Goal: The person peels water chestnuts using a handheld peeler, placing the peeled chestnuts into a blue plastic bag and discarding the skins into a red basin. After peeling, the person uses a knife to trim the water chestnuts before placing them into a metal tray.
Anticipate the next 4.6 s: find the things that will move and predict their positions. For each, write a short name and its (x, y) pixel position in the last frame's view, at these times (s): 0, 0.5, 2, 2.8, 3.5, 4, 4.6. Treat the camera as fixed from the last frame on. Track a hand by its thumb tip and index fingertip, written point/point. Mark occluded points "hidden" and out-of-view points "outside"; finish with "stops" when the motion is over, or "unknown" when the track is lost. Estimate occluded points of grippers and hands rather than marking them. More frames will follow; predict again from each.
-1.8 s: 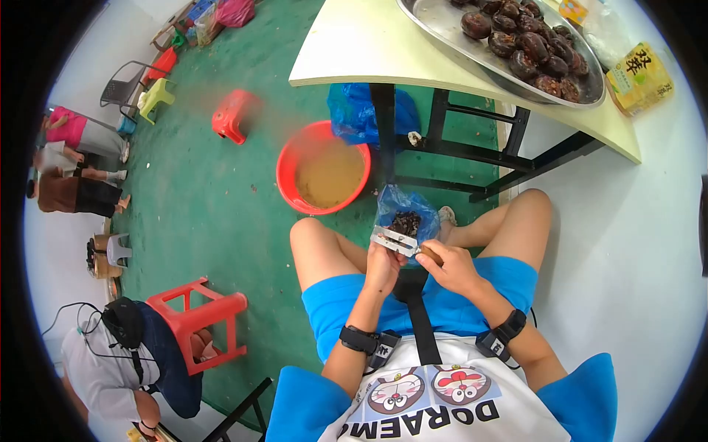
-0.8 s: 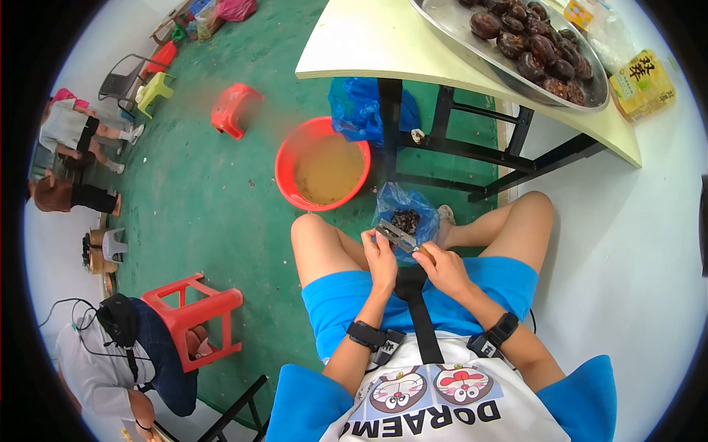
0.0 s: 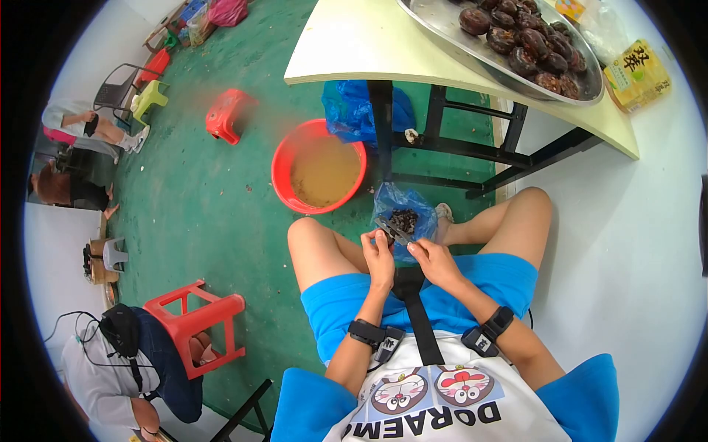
metal peeler with wooden handle: (403, 236) (412, 221) (412, 228) (409, 233) stops
left hand: (379, 231)/(382, 234) (382, 225)/(397, 230) (379, 220)/(398, 230) (378, 222)/(392, 223) stops
right hand: (410, 246)/(418, 253) (425, 231)/(429, 240) (427, 240)/(430, 241) (424, 247)/(430, 244) stops

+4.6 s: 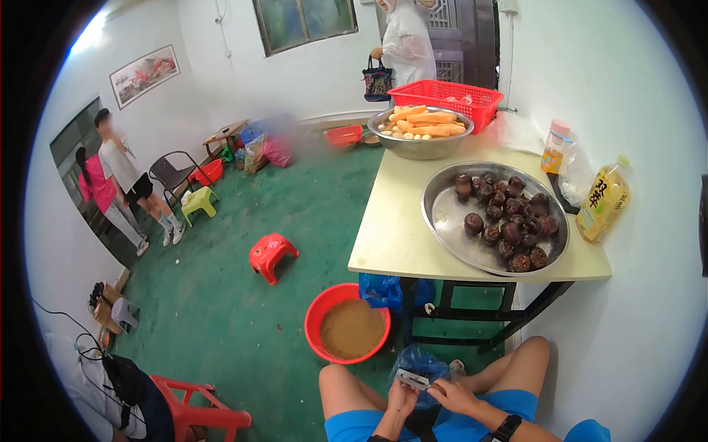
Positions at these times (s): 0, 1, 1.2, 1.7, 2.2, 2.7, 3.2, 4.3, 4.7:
left hand: (400, 375)/(409, 373) (392, 372)/(405, 376) (391, 371)/(404, 373) (389, 369)/(401, 373) (392, 372)/(404, 376) (394, 369)/(404, 375) (389, 370)/(400, 374) (388, 379)/(394, 384) (399, 379)/(408, 382)

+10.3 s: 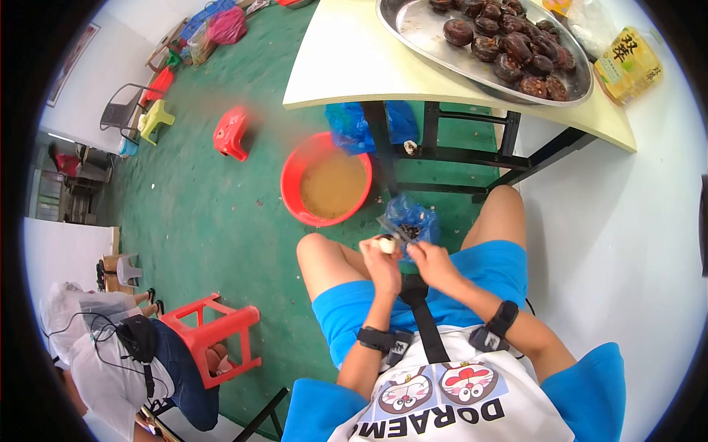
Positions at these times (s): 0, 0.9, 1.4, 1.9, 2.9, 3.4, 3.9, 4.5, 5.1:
metal peeler with wooden handle: (400, 235) (399, 247) (396, 245) (408, 227) (405, 244) (399, 252) (401, 250) (400, 245) (396, 248)
left hand: (365, 239)/(375, 239) (366, 235)/(389, 233) (363, 238)/(376, 233) (364, 233)/(386, 236) (364, 231)/(382, 241) (365, 233)/(386, 235) (368, 235)/(384, 235) (372, 235)/(383, 241) (369, 238)/(381, 242)
right hand: (409, 251)/(415, 255) (413, 260)/(422, 255) (406, 260)/(417, 258) (420, 238)/(425, 242) (421, 256)/(424, 251) (414, 266)/(418, 256) (414, 265)/(420, 256) (412, 260)/(418, 256) (409, 260)/(414, 256)

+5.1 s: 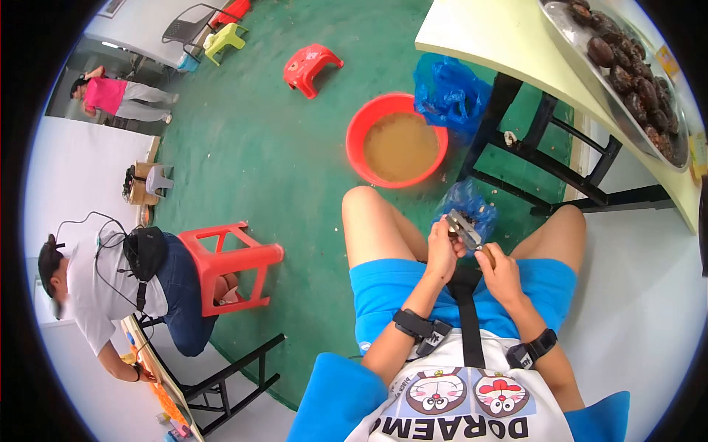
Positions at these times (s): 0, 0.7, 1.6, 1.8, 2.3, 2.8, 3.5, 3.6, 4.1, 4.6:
metal peeler with wooden handle: (469, 236) (470, 239) (475, 225) (474, 230) (478, 225) (476, 224) (485, 219) (492, 216) (479, 236) (481, 234)
dark brown water chestnut: (454, 231) (456, 231) (460, 225) (458, 226) (462, 223) (459, 220) (460, 216) (465, 216) stops
left hand: (443, 217)/(455, 225) (447, 215)/(454, 225) (451, 211)/(465, 220) (449, 210)/(466, 216) (452, 210)/(465, 213) (449, 208)/(460, 212) (449, 205)/(464, 217) stops
right hand: (479, 254)/(483, 251) (477, 256)/(484, 254) (486, 239)/(491, 243) (485, 244)/(490, 246) (487, 243)/(494, 241) (484, 237)/(489, 240) (494, 232)/(494, 236) (497, 234)/(497, 237) (491, 254)/(496, 244) (493, 252)/(501, 247)

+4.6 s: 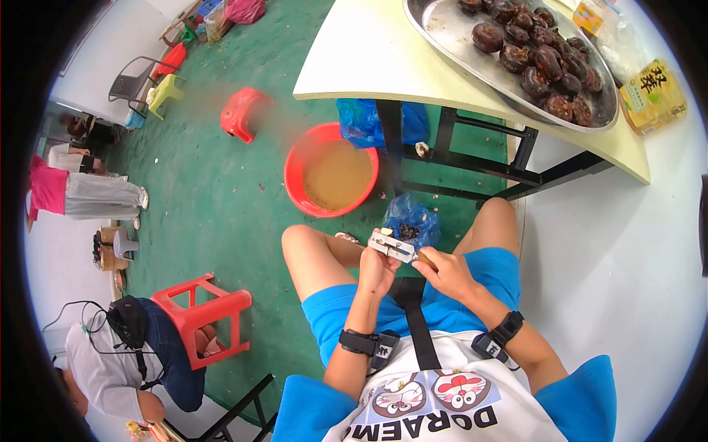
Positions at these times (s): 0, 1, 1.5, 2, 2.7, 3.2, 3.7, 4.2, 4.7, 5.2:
metal peeler with wooden handle: (402, 251) (407, 229) (393, 251) (411, 228) (403, 207) (400, 225) (393, 239) (402, 232) (396, 243) (393, 240)
left hand: (371, 231)/(387, 233) (365, 228)/(388, 236) (360, 229)/(379, 234) (373, 221)/(381, 234) (368, 222)/(380, 235) (367, 221)/(382, 235) (368, 223)/(385, 239) (356, 221)/(379, 231) (366, 227)/(384, 225) (364, 227)/(378, 232)
right hand: (416, 265)/(425, 258) (418, 241)/(420, 242) (408, 264)/(414, 255) (418, 241)/(420, 234) (414, 225)/(418, 212) (412, 239)/(415, 238) (408, 254)/(411, 253) (411, 250)/(414, 244) (412, 259)/(417, 247) (408, 255)/(414, 249)

